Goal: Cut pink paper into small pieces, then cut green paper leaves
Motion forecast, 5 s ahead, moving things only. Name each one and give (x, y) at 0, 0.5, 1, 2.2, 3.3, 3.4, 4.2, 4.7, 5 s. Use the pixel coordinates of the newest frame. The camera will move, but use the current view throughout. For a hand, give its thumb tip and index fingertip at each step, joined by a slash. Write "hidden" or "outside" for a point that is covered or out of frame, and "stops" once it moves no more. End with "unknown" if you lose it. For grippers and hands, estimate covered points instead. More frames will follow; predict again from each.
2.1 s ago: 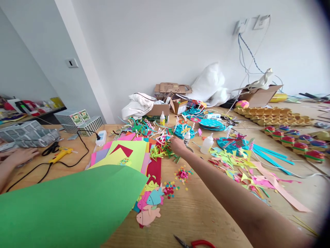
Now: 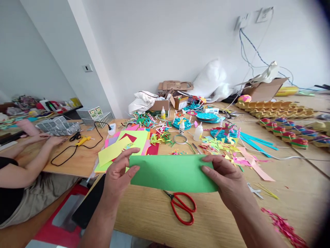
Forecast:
green paper sheet: (173, 173) (171, 173) (170, 167) (165, 209) (169, 206) (169, 206) (168, 210) stops
left hand: (137, 166)/(137, 170) (140, 168)/(139, 166) (136, 155)/(134, 151) (163, 173)/(162, 168) (162, 166)/(160, 171) (161, 165)/(158, 173) (161, 171)/(163, 169) (163, 168)/(164, 170) (163, 167)/(163, 170)
right hand: (201, 168)/(203, 161) (206, 174)/(204, 161) (214, 161)/(213, 155) (169, 176)/(165, 177) (169, 174)/(167, 176) (170, 173)/(168, 177) (172, 176)/(170, 178) (174, 175)/(178, 182) (174, 175)/(179, 181)

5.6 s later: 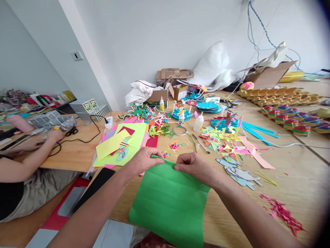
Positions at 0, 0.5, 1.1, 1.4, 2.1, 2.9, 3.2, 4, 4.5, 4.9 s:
green paper sheet: (170, 201) (166, 201) (165, 199) (165, 201) (166, 202) (167, 202) (164, 201) (153, 197) (151, 190) (150, 188)
left hand: (164, 161)/(164, 162) (163, 159)/(163, 161) (162, 161)/(164, 159) (162, 161)/(163, 161) (165, 159)/(159, 164) (164, 161)/(164, 162) (164, 158)/(162, 162) (153, 153)/(146, 157) (144, 149)/(140, 152) (147, 147)/(144, 149)
right hand: (175, 167)/(180, 172) (173, 167)/(180, 171) (173, 170)/(177, 172) (172, 170)/(176, 174) (172, 166)/(174, 172) (168, 164)/(171, 170) (168, 163)/(172, 169) (177, 169)/(179, 175) (184, 173)/(185, 182) (185, 179)/(182, 185)

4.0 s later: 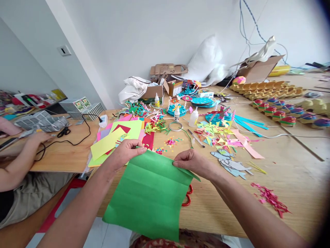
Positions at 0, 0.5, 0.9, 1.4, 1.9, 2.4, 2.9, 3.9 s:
green paper sheet: (150, 193) (148, 186) (147, 184) (147, 185) (146, 188) (172, 225) (191, 220) (178, 184)
red-handled scissors: (187, 195) (187, 195) (187, 195) (187, 195) (178, 191) (230, 214) (231, 220) (231, 220)
left hand: (148, 150)/(142, 154) (140, 147)/(136, 149) (142, 144)/(140, 146) (145, 143)/(143, 144) (139, 139)/(139, 143) (205, 177)/(204, 180) (220, 177)/(208, 175) (171, 157)/(179, 149)
right hand: (173, 164)/(176, 170) (180, 168)/(181, 176) (181, 174)/(178, 179) (177, 178)/(182, 183) (184, 191)/(180, 190) (224, 205)/(220, 204) (219, 204)/(216, 215) (218, 209)/(214, 203)

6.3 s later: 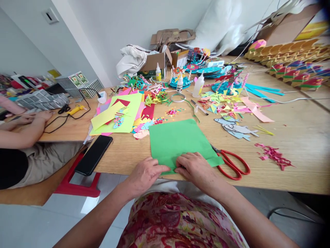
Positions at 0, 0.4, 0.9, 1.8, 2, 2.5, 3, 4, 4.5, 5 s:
red-handled scissors: (230, 162) (230, 162) (230, 162) (230, 162) (230, 162) (230, 162) (231, 161) (240, 161) stops
left hand: (161, 172)/(169, 171) (163, 175)/(171, 176) (161, 177)/(171, 174) (163, 185)/(173, 177) (161, 184)/(170, 176) (162, 179)/(169, 175) (171, 174)/(179, 171) (190, 184)/(198, 173) (188, 184)/(195, 175) (185, 183)/(194, 176)
right hand: (176, 169)/(180, 170) (177, 168)/(180, 166) (180, 185)/(171, 174) (182, 185)/(171, 174) (188, 184)/(177, 174) (224, 173)/(218, 159) (232, 163)/(227, 157) (214, 169)/(210, 166) (201, 185)/(192, 177) (213, 190)/(204, 177)

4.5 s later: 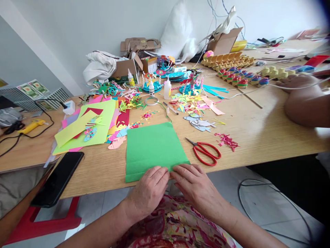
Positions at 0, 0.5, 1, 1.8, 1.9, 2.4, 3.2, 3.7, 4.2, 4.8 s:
left hand: (166, 183)/(171, 173) (163, 183)/(170, 174) (166, 182)/(173, 172) (147, 185)/(156, 177) (141, 186)/(151, 179) (143, 175)/(140, 174) (142, 172)/(141, 173) (143, 177)/(150, 175) (142, 181)/(150, 175) (135, 186)/(143, 179)
right hand: (176, 181)/(168, 176) (187, 182)/(179, 173) (197, 180)/(192, 171) (183, 183)/(176, 174) (183, 184)/(176, 174) (160, 171)/(160, 168) (154, 169)/(158, 170) (158, 175)/(154, 174) (160, 186)/(150, 177) (160, 187)/(151, 178)

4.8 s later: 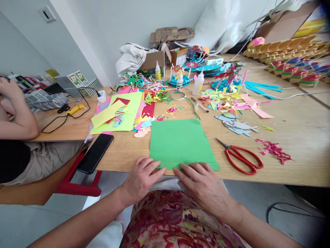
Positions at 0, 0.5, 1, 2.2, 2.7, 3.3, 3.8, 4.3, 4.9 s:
left hand: (158, 175)/(166, 170) (139, 173)/(150, 168) (165, 180)/(172, 170) (185, 171)/(187, 164) (188, 168)/(185, 167) (188, 167)/(184, 166) (186, 165)/(188, 165) (186, 165)/(187, 168) (185, 168)/(187, 167)
right hand: (183, 182)/(174, 171) (183, 181)/(174, 171) (182, 182)/(172, 170) (216, 169)/(209, 161) (205, 169)/(205, 167) (203, 168)/(208, 172) (204, 168)/(203, 163) (200, 181)/(187, 170) (199, 184)/(188, 172)

